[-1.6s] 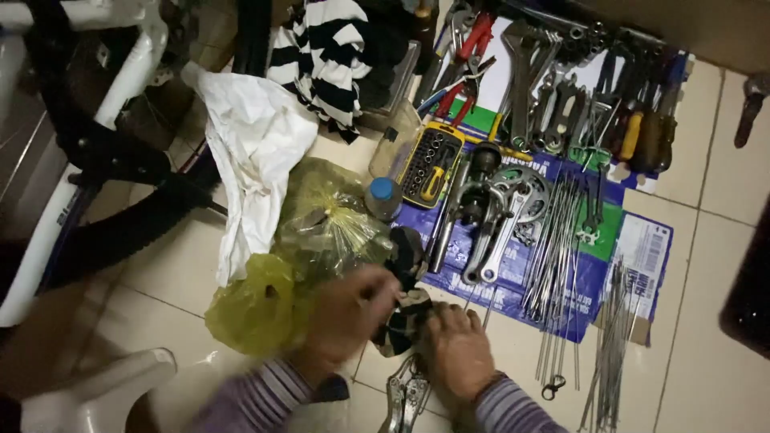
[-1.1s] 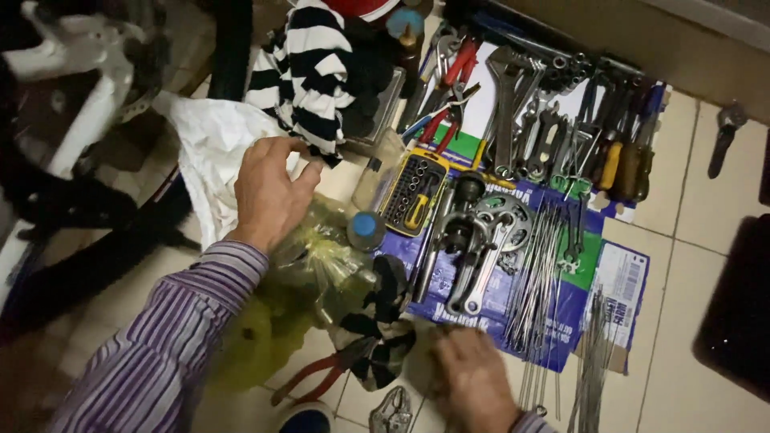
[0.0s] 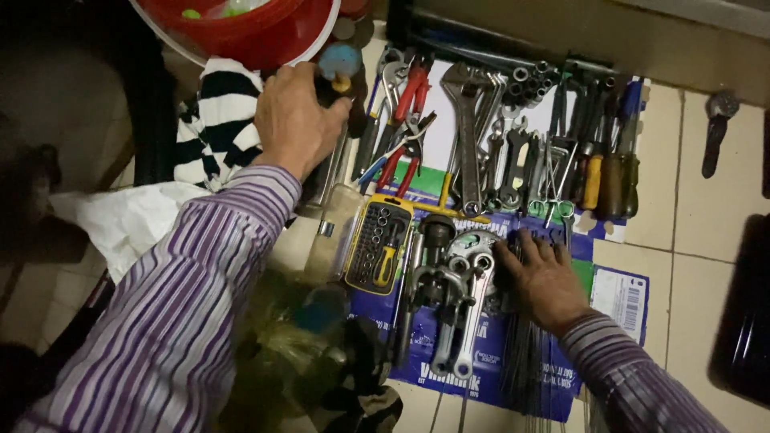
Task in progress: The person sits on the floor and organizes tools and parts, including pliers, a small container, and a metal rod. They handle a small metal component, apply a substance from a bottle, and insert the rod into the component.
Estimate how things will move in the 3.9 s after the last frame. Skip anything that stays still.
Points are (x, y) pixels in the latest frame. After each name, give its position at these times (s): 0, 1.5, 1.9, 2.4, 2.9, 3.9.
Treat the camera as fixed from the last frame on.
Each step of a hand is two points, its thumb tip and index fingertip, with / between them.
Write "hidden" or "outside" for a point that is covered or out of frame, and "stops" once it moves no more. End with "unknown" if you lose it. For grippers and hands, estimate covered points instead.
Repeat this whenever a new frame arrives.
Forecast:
brownish plastic jar of small parts: (349, 35) (349, 35) hidden hidden hidden outside
red jar lid: (344, 28) (344, 28) hidden hidden hidden outside
left hand: (345, 101)/(315, 79) (290, 134)/(269, 103) (287, 130)/(260, 96) (279, 123)/(255, 91) (277, 118)/(256, 87) (278, 125)/(257, 97)
right hand: (512, 289)/(500, 244) (472, 151)/(479, 147) (365, 34)/outside outside outside outside

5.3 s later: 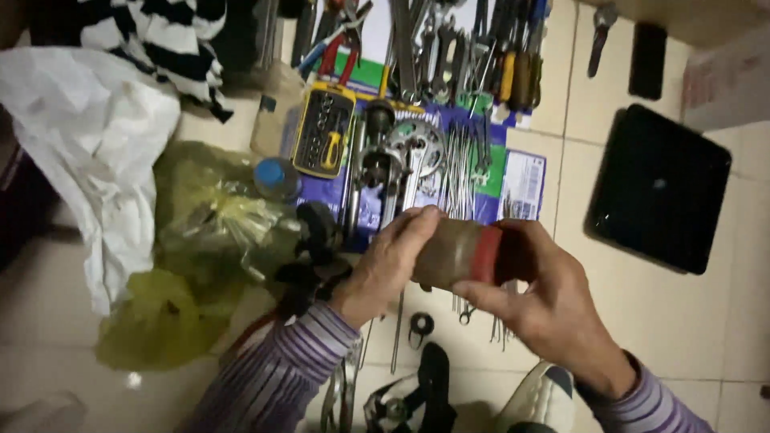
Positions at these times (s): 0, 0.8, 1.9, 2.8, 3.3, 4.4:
brownish plastic jar of small parts: (450, 254) (451, 316) (439, 302) (351, 243) (323, 206) hidden
red jar lid: (487, 256) (513, 338) (474, 309) (361, 249) (340, 211) hidden
left hand: (428, 213)/(448, 222) (439, 262)/(466, 291) (431, 263)/(443, 274) (242, 163)/(240, 161) (174, 6)/outside outside
right hand: (463, 298)/(484, 233) (487, 384)/(520, 302) (455, 349)/(468, 273) (364, 271)/(356, 217) (343, 187)/(364, 144) outside

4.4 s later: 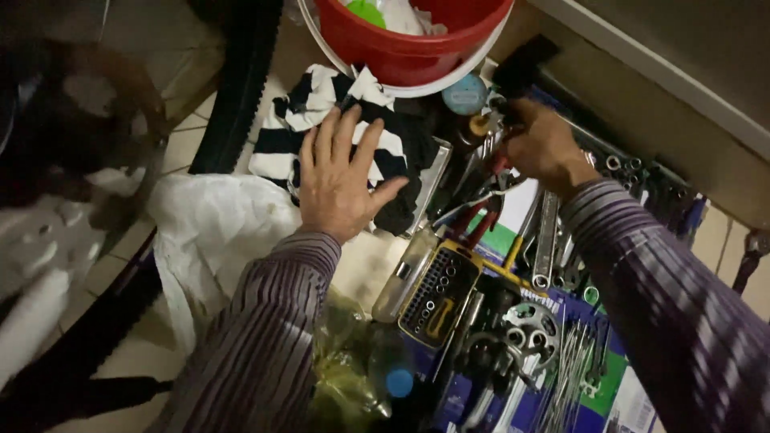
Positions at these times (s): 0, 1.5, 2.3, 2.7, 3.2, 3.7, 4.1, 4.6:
dark grease jar: (458, 108) (458, 108) (458, 108) (458, 108) (458, 108) (464, 93) (467, 93) (504, 82)
blue jar lid: (464, 94) (464, 94) (464, 94) (464, 94) (464, 94) (471, 79) (470, 81) (520, 71)
razor blade: (470, 97) (470, 97) (470, 97) (470, 97) (470, 97) (487, 90) (502, 84) (523, 74)
right hand: (510, 155)/(500, 107) (480, 99)/(493, 99) (467, 101)/(480, 80) (473, 91)/(498, 80) (481, 88)/(495, 69) (443, 93)/(471, 73) (455, 100)/(468, 77) (506, 102)/(524, 69)

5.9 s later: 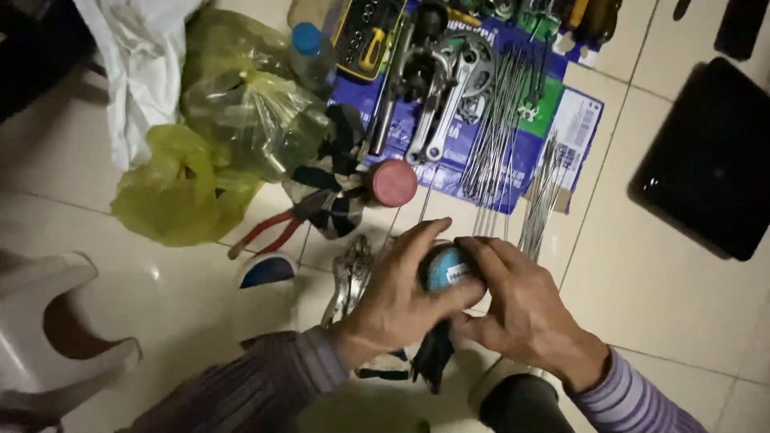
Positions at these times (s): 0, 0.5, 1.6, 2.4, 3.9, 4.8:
dark grease jar: (442, 272) (425, 303) (474, 314) (478, 315) (507, 313) (490, 301)
blue jar lid: (452, 271) hidden (480, 304) (484, 306) (532, 321) (508, 313)
razor blade: (458, 272) hidden (405, 217) (414, 177) stops
left hand: (473, 295)/(450, 224) (438, 244)/(444, 260) (421, 212)/(428, 178) (379, 146)/(406, 146) (406, 336)/(406, 335) (394, 182)/(391, 177)
right hand: (453, 318)/(458, 242) (406, 331)/(434, 275) (464, 353)/(490, 277) (468, 354)/(496, 279) (519, 354)/(543, 301) (499, 346)/(521, 289)

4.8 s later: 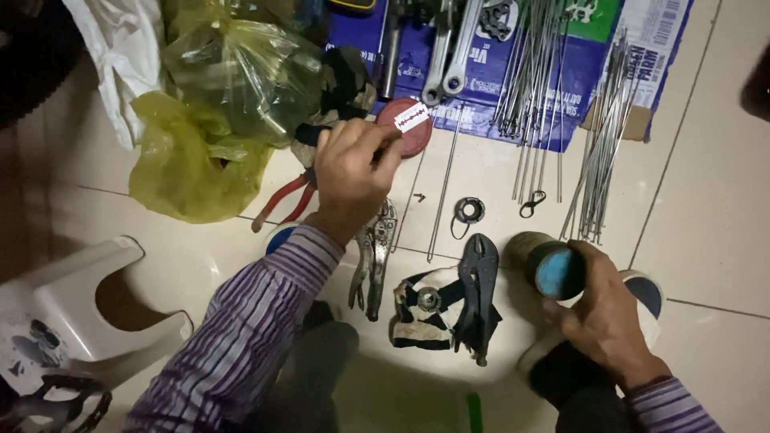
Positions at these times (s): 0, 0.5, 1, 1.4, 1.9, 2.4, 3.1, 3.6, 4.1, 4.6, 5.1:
dark grease jar: (537, 261) (534, 262) (534, 263) (530, 252) (499, 290) (493, 272) (479, 260) (479, 307) (455, 317) (444, 345) (435, 286)
blue jar lid: (558, 272) (554, 273) (551, 276) (570, 258) (535, 293) (536, 284) (533, 282) (512, 307) (487, 293) (489, 337) (488, 279)
left hand: (399, 138)/(395, 134) (404, 122)/(392, 100) (408, 122)/(389, 99) (496, 260)/(485, 183) (483, 333)/(502, 259) (487, 313)/(500, 227) (473, 302)/(474, 218) (458, 351)/(485, 271) (459, 368)/(485, 304) (424, 359)/(435, 340) (426, 333)/(458, 250)
right hand: (550, 309)/(572, 244) (538, 305)/(561, 242) (538, 307)/(559, 244) (535, 290)/(574, 235) (535, 340)/(527, 253) (549, 316)/(536, 252) (528, 318)/(522, 262) (523, 343)/(508, 278) (499, 313)/(491, 265) (487, 362)/(470, 314) (472, 314)/(484, 250)

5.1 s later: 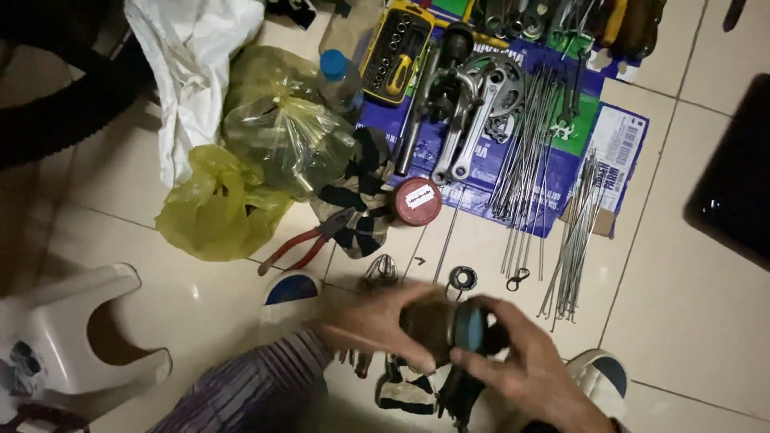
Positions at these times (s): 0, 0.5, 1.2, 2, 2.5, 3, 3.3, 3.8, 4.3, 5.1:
brownish plastic jar of small parts: (407, 203) (407, 203) (395, 190) (442, 105) (403, 34) outside outside outside stops
red jar lid: (417, 201) (417, 201) (405, 195) (473, 99) (429, 22) outside outside outside stops
dark grease jar: (433, 328) (416, 239) (399, 224) (379, 207) hidden hidden hidden hidden hidden hidden
blue jar lid: (473, 330) (438, 253) hidden hidden hidden hidden hidden hidden hidden hidden
razor blade: (419, 197) (419, 197) hidden hidden (422, 24) outside outside outside stops
left hand: (424, 368)/(450, 302) (390, 249)/(377, 202) (279, 84)/(271, 58) outside outside outside outside outside outside outside
right hand: (459, 359)/(470, 304) (431, 279)/(442, 218) (402, 233)/(416, 163) (456, 138)/(461, 64) (414, 66)/outside outside (287, 25)/outside outside outside outside

